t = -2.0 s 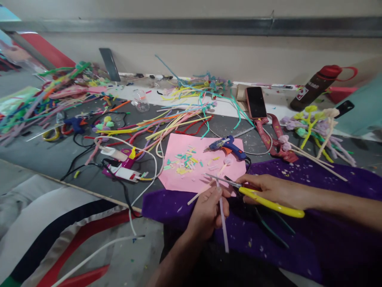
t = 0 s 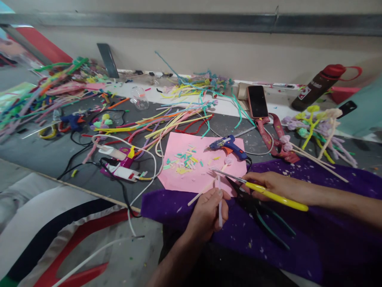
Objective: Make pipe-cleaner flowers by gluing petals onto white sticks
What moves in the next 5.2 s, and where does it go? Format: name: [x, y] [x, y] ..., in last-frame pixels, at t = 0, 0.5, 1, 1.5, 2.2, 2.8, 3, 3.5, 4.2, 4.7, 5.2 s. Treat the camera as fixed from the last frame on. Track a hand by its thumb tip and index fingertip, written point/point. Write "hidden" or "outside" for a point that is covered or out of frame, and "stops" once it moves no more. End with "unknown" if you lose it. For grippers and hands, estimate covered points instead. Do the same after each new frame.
yellow-handled scissors: [261, 190] [261, 200] [257, 200] [258, 191] [259, 205] [257, 190] [265, 194] [258, 202] [259, 196] [225, 136] [218, 125]
lilac pipe cleaner: [220, 207] [217, 204] [218, 204] [217, 199] [219, 201] [218, 185] [214, 183] [216, 187] [219, 187] [218, 198] [198, 188]
left hand: [222, 191]/[229, 199] [217, 186]/[225, 188] [219, 186]/[227, 191] [219, 188]/[227, 194] [219, 186]/[228, 195] [221, 189]/[228, 196] [217, 186]/[225, 191] [220, 185]/[227, 193] [220, 184]/[228, 192] [223, 199]/[229, 207] [201, 192]/[208, 189]
right hand: [251, 195]/[244, 192] [254, 214]/[242, 196] [246, 207]/[240, 200] [246, 197]/[239, 192] [250, 211]/[241, 202] [247, 199]/[242, 196] [255, 204]/[245, 194] [248, 208]/[241, 199] [252, 201]/[243, 196] [226, 133]/[218, 119] [217, 124]/[213, 118]

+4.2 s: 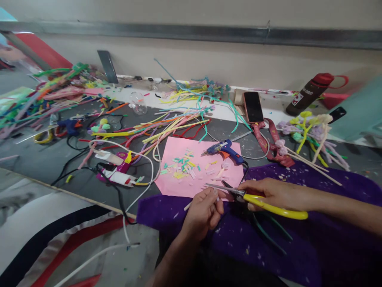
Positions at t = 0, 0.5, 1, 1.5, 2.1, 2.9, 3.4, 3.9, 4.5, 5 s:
yellow-handled scissors: [255, 201] [222, 141] [216, 130] stops
lilac pipe cleaner: [216, 192] [215, 203] [195, 193] [200, 188] hidden hidden hidden hidden hidden hidden
white stick with lilac flower head: [217, 177] [217, 177] [217, 177] [217, 177] [217, 176] [214, 189] [220, 202] [218, 200] [221, 201] [199, 180]
left hand: [217, 189]/[225, 197] [220, 204]/[226, 212] [198, 197]/[205, 194] [202, 192]/[203, 194] [213, 187]/[211, 185] [212, 194]/[209, 200] [217, 192]/[217, 195] [222, 187]/[220, 192] [221, 186]/[220, 194] [200, 161]/[200, 163]
right hand: [249, 206]/[240, 201] [224, 138]/[215, 125] [214, 129]/[210, 123] [225, 174]/[219, 168] [248, 186]/[241, 186] [233, 180]/[223, 157] [219, 181]/[209, 172] [223, 167]/[213, 156] [227, 186]/[216, 178] [242, 141]/[240, 144]

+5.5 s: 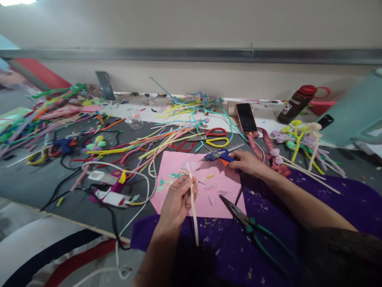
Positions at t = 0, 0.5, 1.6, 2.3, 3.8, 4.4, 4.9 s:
white stick with lilac flower head: [193, 201] [194, 199] [199, 195] [196, 195] [196, 197] stops
blue hot glue gun: [221, 156] [230, 152] [225, 170] [223, 171] stops
right hand: [229, 165]/[230, 164] [234, 168]/[230, 165] [229, 188]/[222, 188] [227, 188]/[222, 189] [226, 187]/[229, 196] [224, 190]/[226, 198] [226, 189]/[226, 196]

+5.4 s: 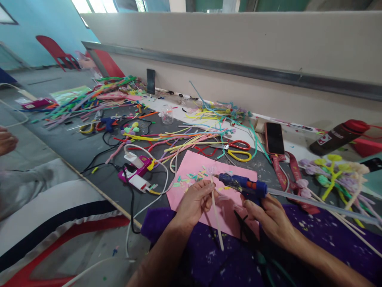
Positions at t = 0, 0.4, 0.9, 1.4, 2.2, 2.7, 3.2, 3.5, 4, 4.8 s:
white stick with lilac flower head: [215, 206] [214, 205] [215, 200] [215, 202] [211, 208] [212, 211] [208, 215] [208, 217] [208, 213] [214, 201]
blue hot glue gun: [246, 186] [246, 186] [241, 173] [239, 174] [233, 175] stops
short lilac pipe-cleaner petal: hidden hidden hidden hidden [218, 184] [219, 189] [219, 189] [220, 191] [218, 184] [226, 191]
left hand: [215, 184]/[214, 191] [214, 183]/[214, 192] [215, 184]/[214, 190] [218, 187]/[216, 192] [219, 188]/[215, 192] [219, 188]/[216, 194] [217, 190]/[215, 196] [219, 192]/[217, 197] [215, 189]/[213, 193] [221, 199]/[219, 206]
right hand: [248, 203]/[246, 212] [249, 204]/[244, 208] [246, 178]/[245, 178] [246, 187]/[241, 184] [223, 187]/[221, 189] [222, 190]/[222, 193] [223, 192]/[223, 195] [225, 193]/[222, 194] [226, 189]/[223, 181] [235, 189]/[231, 190]

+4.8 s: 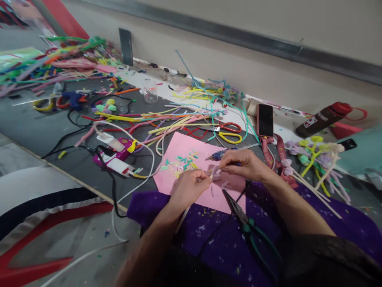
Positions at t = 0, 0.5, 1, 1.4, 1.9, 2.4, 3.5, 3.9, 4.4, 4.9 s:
white stick with lilac flower head: [202, 183] [203, 185] [202, 185] [203, 185] [203, 185] [203, 184] [193, 188] [192, 183] [194, 184] [195, 186]
right hand: [224, 170]/[220, 171] [220, 173]/[217, 174] [220, 174]/[216, 176] [219, 173]/[216, 175] [220, 173]/[217, 174] [222, 169]/[215, 167] [219, 176]/[218, 176] [212, 174]/[213, 175] [213, 176]/[216, 177] [212, 178]/[215, 181]

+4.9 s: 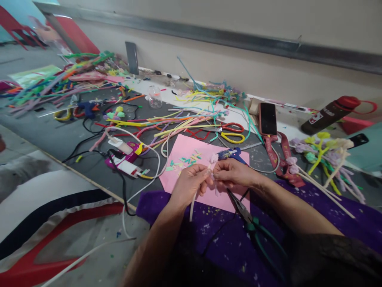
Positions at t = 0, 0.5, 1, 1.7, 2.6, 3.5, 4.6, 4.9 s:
white stick with lilac flower head: [199, 184] [196, 185] [196, 191] [195, 189] [195, 188] [188, 189] [189, 187] [189, 186]
blue hot glue gun: [232, 155] [232, 155] [232, 155] [232, 155] [231, 155] [230, 136] [223, 153] [223, 153]
left hand: [211, 169]/[210, 175] [209, 168]/[208, 176] [209, 170]/[210, 179] [207, 167]/[208, 175] [205, 165]/[205, 171] [191, 161]/[194, 165] [194, 162]/[195, 168] [194, 161]/[196, 169]
right hand: [215, 177]/[217, 180] [212, 174]/[214, 175] [215, 173]/[213, 174] [217, 165]/[212, 168] [238, 152]/[241, 155] [238, 149]/[233, 148] [228, 174]/[222, 169] [229, 175]/[223, 170]

